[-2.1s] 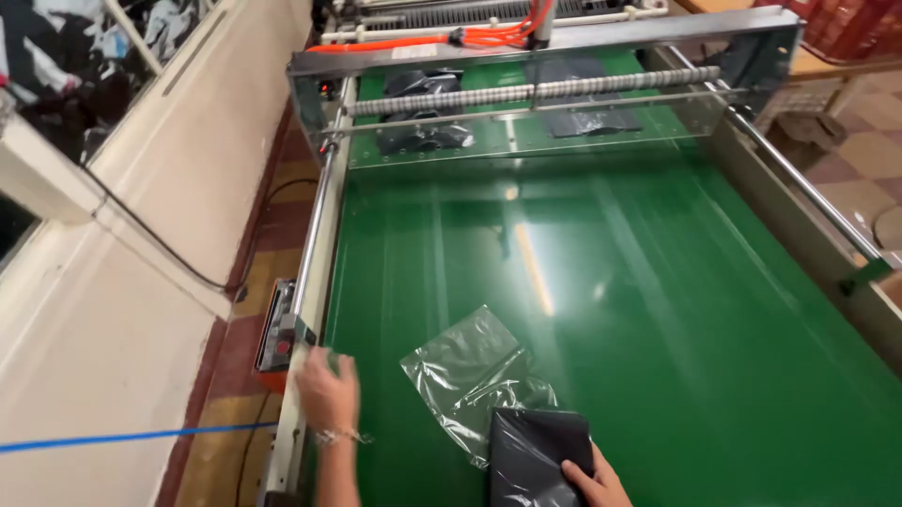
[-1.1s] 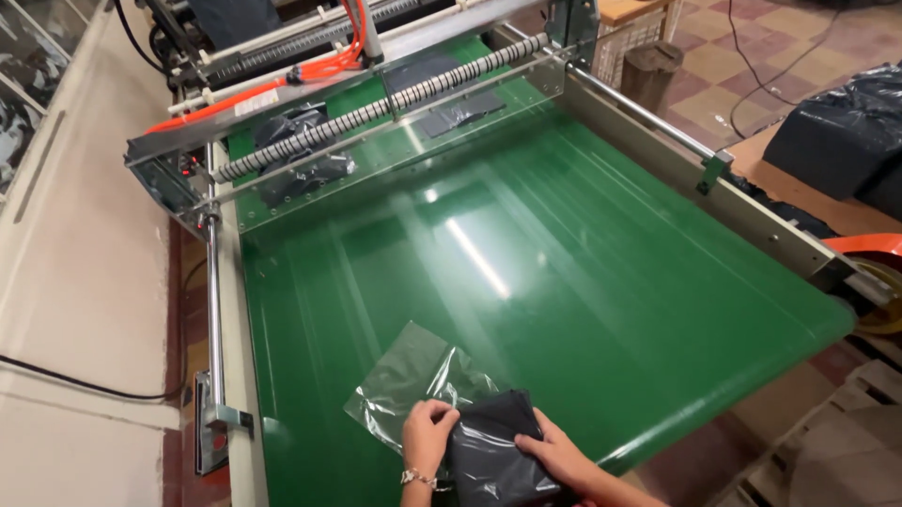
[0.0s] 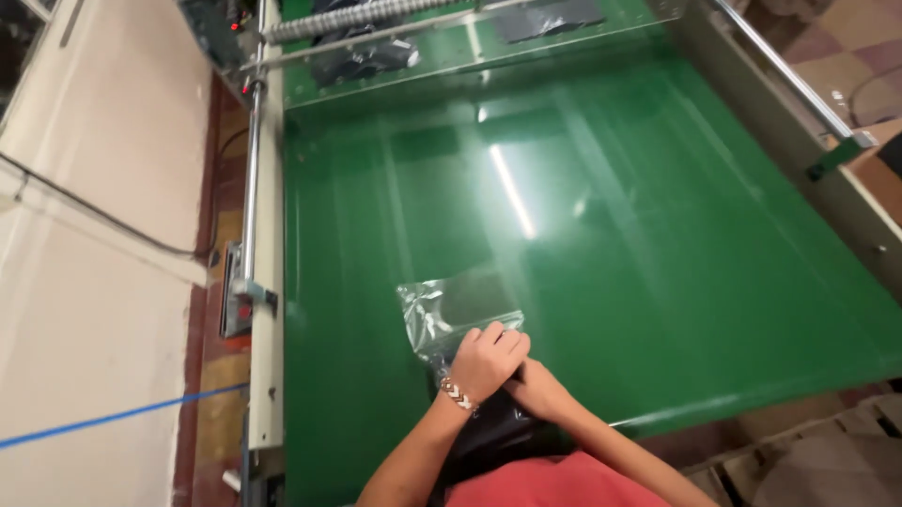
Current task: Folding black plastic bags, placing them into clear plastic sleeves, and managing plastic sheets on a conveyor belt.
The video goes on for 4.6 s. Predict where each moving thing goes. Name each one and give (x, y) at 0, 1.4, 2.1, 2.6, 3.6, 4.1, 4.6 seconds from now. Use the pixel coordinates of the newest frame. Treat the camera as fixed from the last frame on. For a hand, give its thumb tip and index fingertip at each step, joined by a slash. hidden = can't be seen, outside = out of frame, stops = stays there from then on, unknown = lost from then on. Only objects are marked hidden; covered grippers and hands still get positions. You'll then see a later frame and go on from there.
folded black plastic bags: (493, 422) (500, 409) (426, 274) (478, 342) (478, 342) (497, 328) (494, 318)
clear plastic sleeve: (458, 317) (487, 371) (432, 274) (491, 340) (491, 340) (501, 330) (500, 322)
small white label: hidden hidden hidden (391, 504) (480, 481) (598, 418) (505, 346)
left hand: (514, 337)/(517, 346) (456, 442)/(453, 452) (420, 350)/(427, 355) outside (465, 488)/(465, 488) (526, 389)/(520, 385) (546, 393)/(536, 393)
right hand: (498, 377)/(495, 373) (556, 411)/(559, 415) (516, 252)/(527, 267) (565, 301)/(562, 299) (521, 474)/(501, 439) (614, 420)/(608, 415) (520, 353)/(521, 343)

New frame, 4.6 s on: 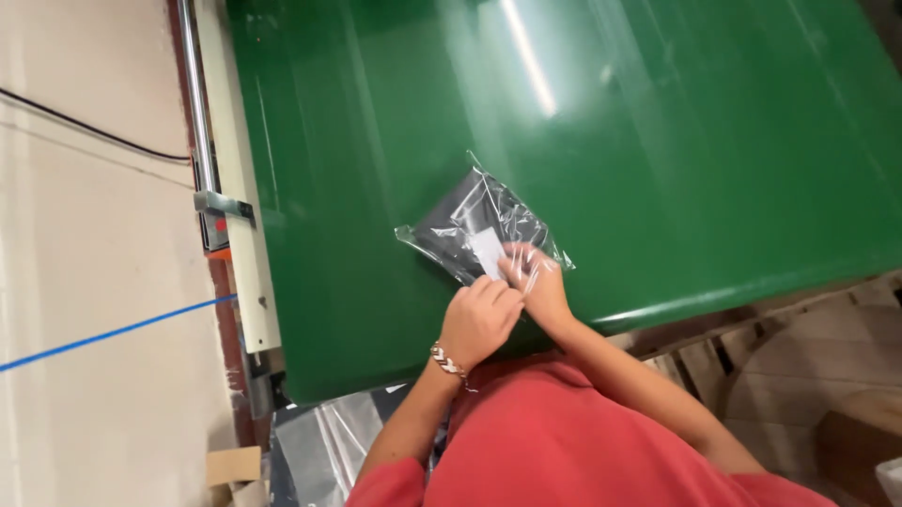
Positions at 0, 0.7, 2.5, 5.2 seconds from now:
folded black plastic bags: (471, 225) (481, 246) hidden hidden
left hand: (524, 303)/(514, 302) (552, 229)/(541, 227) outside unknown
right hand: (503, 260)/(505, 248) (532, 276)/(519, 259) unknown

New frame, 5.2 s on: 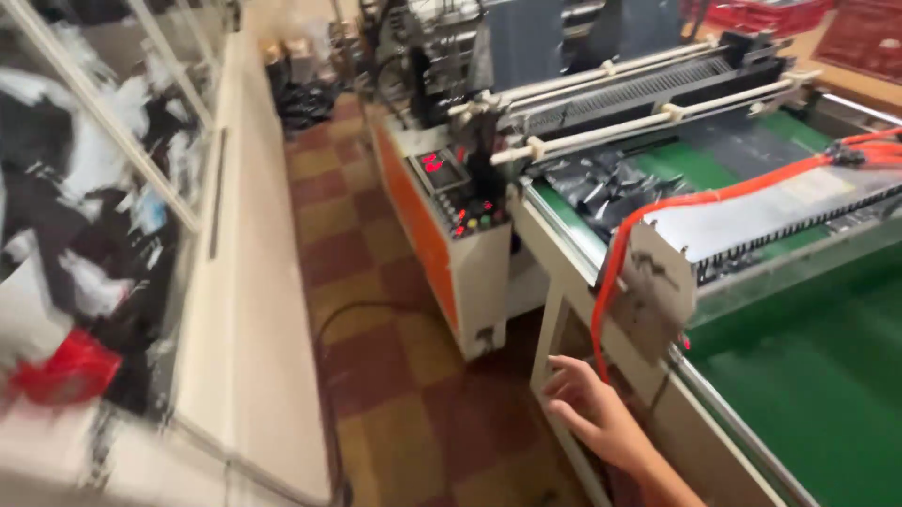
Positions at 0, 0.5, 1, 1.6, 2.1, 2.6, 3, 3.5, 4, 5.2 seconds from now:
black plastic sheet: (613, 190) (613, 190) (658, 189) (662, 196) (673, 185) (659, 198) (661, 200) (668, 208) stops

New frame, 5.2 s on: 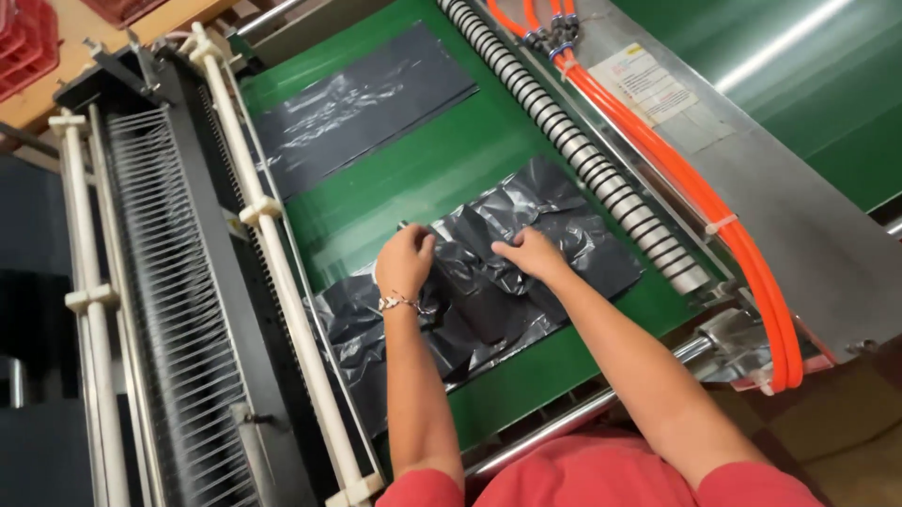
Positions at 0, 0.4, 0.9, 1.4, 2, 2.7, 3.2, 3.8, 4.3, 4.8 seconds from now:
black plastic sheet: (465, 282) (467, 277) (469, 277) (463, 275) (461, 276) (461, 276) (429, 300) (421, 228) (458, 273) (464, 291)
left hand: (432, 236)/(429, 234) (457, 263)/(453, 261) (486, 269)/(467, 251) (511, 335)/(480, 303) (497, 315)/(481, 301) (458, 289)/(457, 288) (410, 283)/(372, 291) (354, 332)/(351, 320) (422, 342)/(424, 348) (434, 331)/(427, 320)
right hand: (494, 243)/(514, 245) (493, 237)/(494, 228) (513, 218)/(515, 199) (547, 245)/(562, 230) (560, 263)/(572, 253) (534, 217)/(544, 202) (398, 224)/(383, 219) (519, 176)/(506, 168) (585, 234)/(582, 229) (464, 291)/(469, 265)

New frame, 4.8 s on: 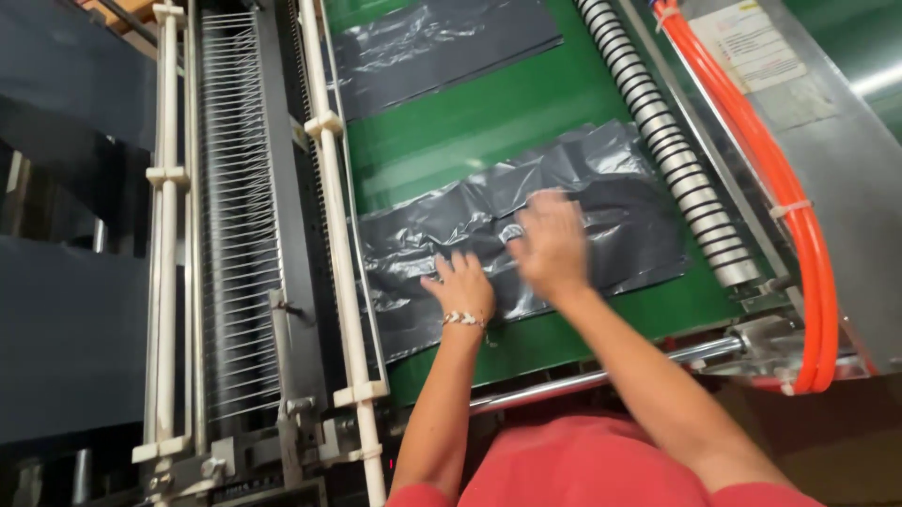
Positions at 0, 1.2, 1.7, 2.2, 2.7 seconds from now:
left hand: (475, 272)/(470, 262) (452, 245)/(414, 234) (415, 257)/(373, 261) (419, 250)/(384, 259) (560, 218)/(521, 186)
right hand: (516, 237)/(526, 212) (509, 197)/(514, 164) (568, 159)/(597, 129) (557, 220)/(581, 187) (539, 341)/(518, 306)

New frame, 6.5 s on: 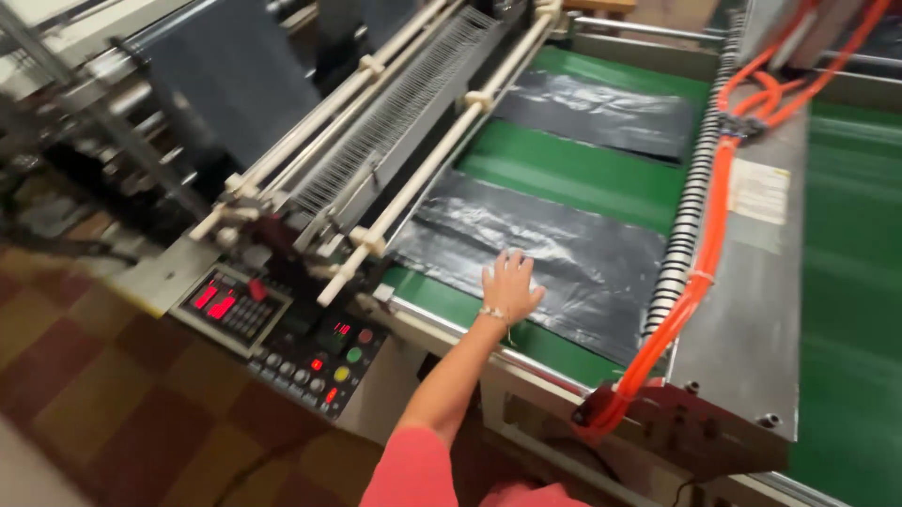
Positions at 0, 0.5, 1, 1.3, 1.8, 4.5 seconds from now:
left hand: (541, 294)/(532, 267) (573, 329)/(575, 303) (536, 464)/(547, 493) outside outside unknown

